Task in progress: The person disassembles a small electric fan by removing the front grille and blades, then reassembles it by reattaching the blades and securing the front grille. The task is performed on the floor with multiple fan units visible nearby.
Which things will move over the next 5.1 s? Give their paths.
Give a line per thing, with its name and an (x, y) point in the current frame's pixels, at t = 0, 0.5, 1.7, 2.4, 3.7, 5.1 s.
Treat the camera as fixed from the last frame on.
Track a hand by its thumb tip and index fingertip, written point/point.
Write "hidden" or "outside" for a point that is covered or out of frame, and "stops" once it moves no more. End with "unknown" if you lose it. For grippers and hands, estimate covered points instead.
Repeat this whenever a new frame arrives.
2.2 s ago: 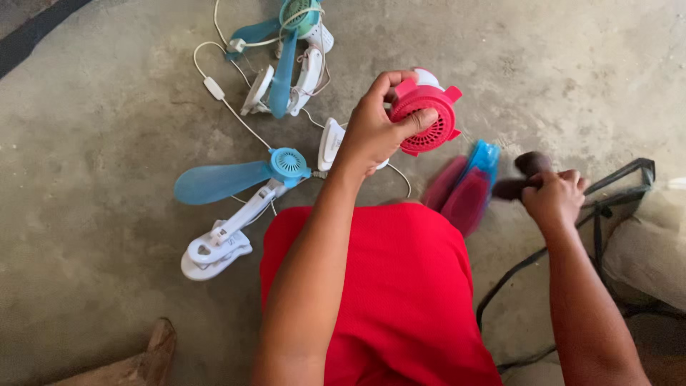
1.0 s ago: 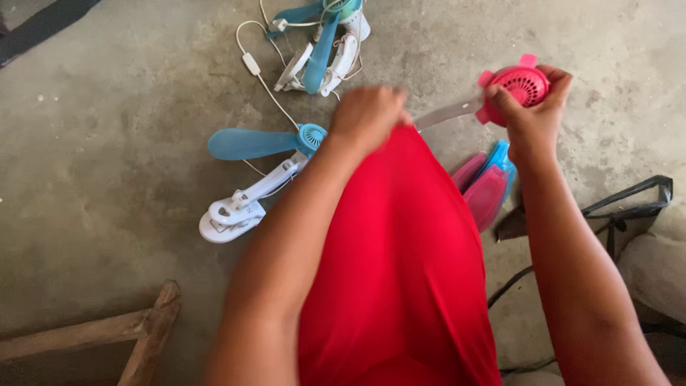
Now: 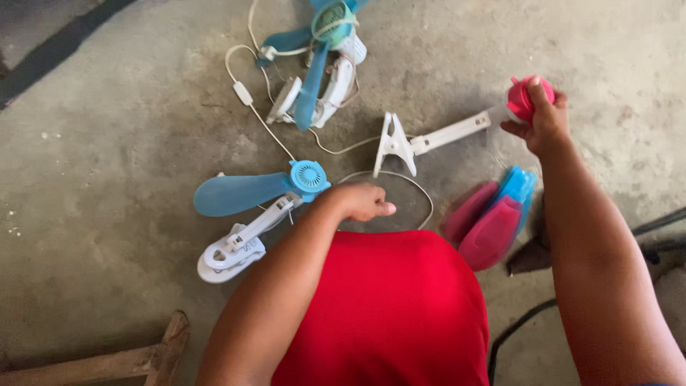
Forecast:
pink and white clip fan without blades: (466, 127) (474, 123) (474, 123) (473, 125) (477, 132) (444, 142)
blue and white clip fan with one blade: (281, 202) (281, 202) (281, 202) (281, 202) (281, 202) (251, 172)
stack of blue fan blades: (519, 189) (519, 189) (514, 216) (531, 210) stops
stack of pink fan blades: (485, 226) (485, 226) (469, 198) (474, 188) stops
left hand: (391, 209)/(374, 208) (374, 197)/(357, 199) (371, 191)/(355, 192) (373, 193)/(356, 197) (376, 187)/(364, 191) (329, 179)/(305, 128)
right hand: (537, 77)/(542, 83) (525, 163)/(539, 151) (504, 208)/(519, 190) (415, 156)/(421, 135) (390, 151)/(401, 115) (421, 158)/(446, 142)

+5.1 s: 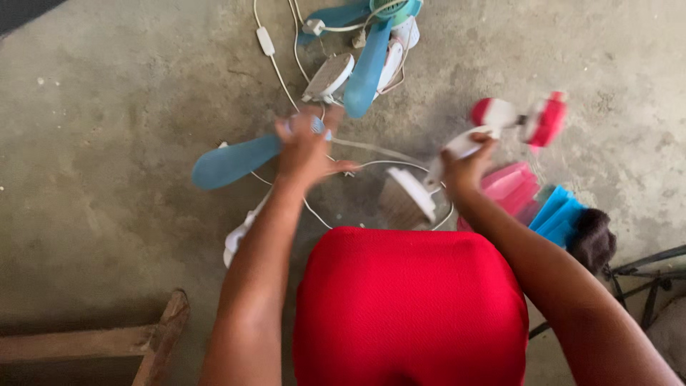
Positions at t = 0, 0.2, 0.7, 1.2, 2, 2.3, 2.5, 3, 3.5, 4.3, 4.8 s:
pink and white clip fan without blades: (472, 142) (418, 144) (350, 166) (305, 183) (348, 193) stops
blue and white clip fan with one blade: (273, 150) (295, 175) (296, 172) (254, 139) stops
green-hub clip fan with four blue blades: (388, 16) (388, 16) (388, 16) (388, 16) (388, 16) (388, 16) (388, 16) (388, 16) (388, 16) (388, 16) outside
stack of blue fan blades: (557, 217) (557, 217) (557, 217) (557, 217) (557, 217) (557, 217) (557, 217) (557, 217) (558, 214) (578, 207) (578, 207)
left hand: (358, 167)/(341, 109) (412, 201)/(395, 148) (336, 204)/(330, 166) (290, 211)/(280, 185) (350, 147)/(341, 151) (352, 165)/(338, 167) (348, 188)/(342, 181) (435, 202)/(426, 196) (457, 205)/(448, 192) (415, 175)/(413, 179) (417, 163)/(414, 166)
right hand: (446, 155)/(474, 142) (396, 165)/(419, 144) (375, 190)/(375, 172) (456, 208)/(434, 222) (463, 178)/(470, 180) (440, 163)/(443, 160) (424, 181)/(432, 182) (479, 236)/(499, 207) (499, 243)/(526, 215) (385, 101)/(396, 85) (394, 69)/(390, 66)

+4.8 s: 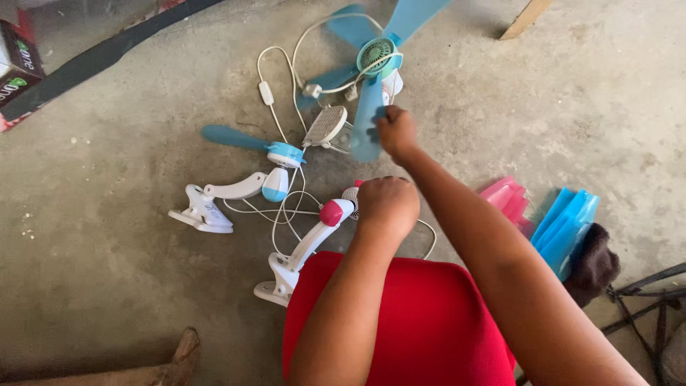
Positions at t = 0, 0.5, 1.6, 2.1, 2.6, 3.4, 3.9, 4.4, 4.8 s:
pink and white clip fan without blades: (324, 225) (324, 225) (324, 225) (324, 225) (324, 225) (324, 225) (330, 217) (302, 220) (288, 272)
green-hub clip fan with four blue blades: (377, 60) (408, 95) (466, 190) (431, 233) (424, 234) (410, 141) (489, 129) (475, 123) (444, 141)
left hand: (404, 198)/(402, 200) (393, 141)/(382, 144) (476, 150)/(474, 124) unknown
right hand: (378, 119)/(374, 116) (455, 164)/(444, 151) (517, 251)/(513, 230) (509, 286)/(503, 266) (511, 284)/(504, 263) (497, 212)/(488, 194) (563, 204)/(548, 187) (554, 200)/(543, 184) (532, 209)/(524, 193)

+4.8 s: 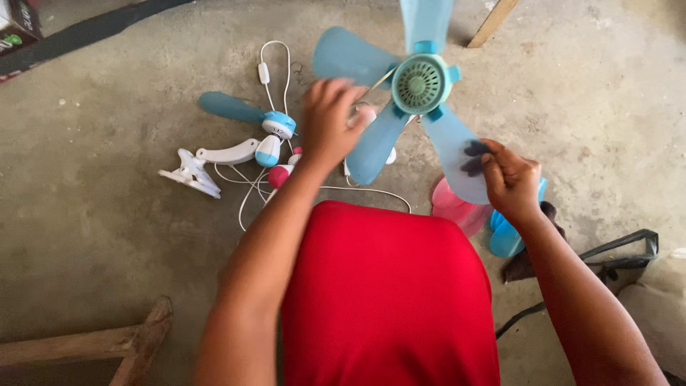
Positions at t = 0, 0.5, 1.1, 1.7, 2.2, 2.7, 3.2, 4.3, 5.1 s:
green-hub clip fan with four blue blades: (419, 84) (414, 98) (401, 84) (413, 95) (420, 103) (398, 98) (395, 94) (412, 99) (425, 92)
left hand: (370, 109)/(361, 92) (434, 111)/(389, 57) (442, 87)/(365, 41) (414, 130)/(441, 87) (427, 150)/(442, 73) (435, 109)/(361, 75) (426, 93)/(348, 59) (446, 99)/(366, 55) (397, 87)/(375, 107)
right hand: (487, 155)/(480, 142) (456, 160)/(449, 141) (431, 147)/(421, 142) (447, 147)/(440, 150) (432, 150)/(433, 155) (416, 152)/(423, 161) (416, 143)/(423, 150) (415, 142)/(414, 152) (427, 135)/(424, 145)

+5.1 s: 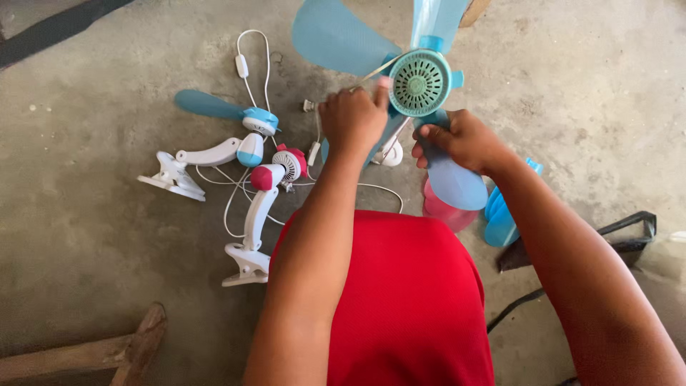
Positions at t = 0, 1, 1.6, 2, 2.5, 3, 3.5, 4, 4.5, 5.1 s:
green-hub clip fan with four blue blades: (418, 83) (384, 82) (399, 86) (408, 96) (410, 99) (396, 84) (385, 92) (384, 104) (383, 117) (397, 125)
left hand: (388, 78)/(366, 99) (423, 76)/(342, 55) (442, 89)/(377, 64) (406, 71)/(370, 47) (413, 91)/(397, 108) (396, 80)/(389, 99) (417, 113)/(366, 39) (398, 137)/(388, 73) (386, 148)/(393, 94) (389, 150)/(412, 104)
right hand: (421, 131)/(419, 142) (395, 143)/(398, 150) (411, 142)/(410, 146) (409, 144)/(407, 149) (411, 151)/(409, 156) (410, 146)/(440, 108) (417, 149)/(430, 116) (412, 146)/(430, 116) (395, 170)/(421, 150) (395, 167)/(391, 170)

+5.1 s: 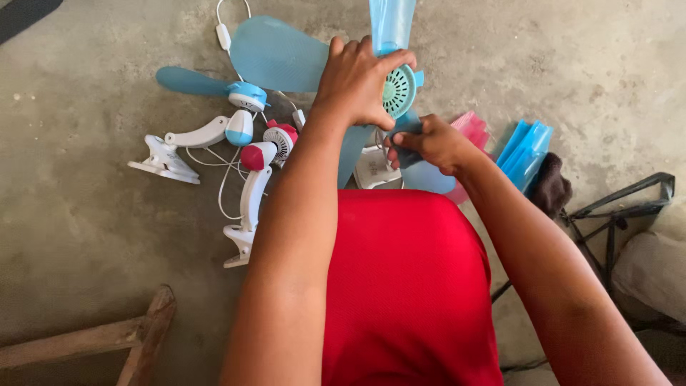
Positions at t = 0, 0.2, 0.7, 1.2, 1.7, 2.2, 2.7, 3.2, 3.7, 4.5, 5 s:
green-hub clip fan with four blue blades: (394, 91) (395, 93) (401, 88) (371, 66) (364, 61) (368, 93) (376, 108) (381, 106) (387, 110) (371, 82) (385, 78)
left hand: (386, 121)/(411, 66) (389, 126)/(414, 70) (393, 125)/(418, 62) (378, 99)/(379, 34) (350, 50)/(321, 23) (396, 105)/(366, 57) (375, 139)/(385, 69) (374, 137)/(391, 75) (382, 142)/(401, 73) (379, 116)/(369, 45) (385, 120)/(402, 25)
right hand: (394, 139)/(390, 142) (395, 137)/(390, 149) (407, 138)/(404, 147) (447, 95)/(454, 80) (401, 108)/(397, 108) (415, 116)/(409, 111) (401, 156)/(384, 154) (388, 157)/(384, 162) (396, 162)/(398, 169) (393, 141)/(403, 91) (408, 130)/(422, 93)

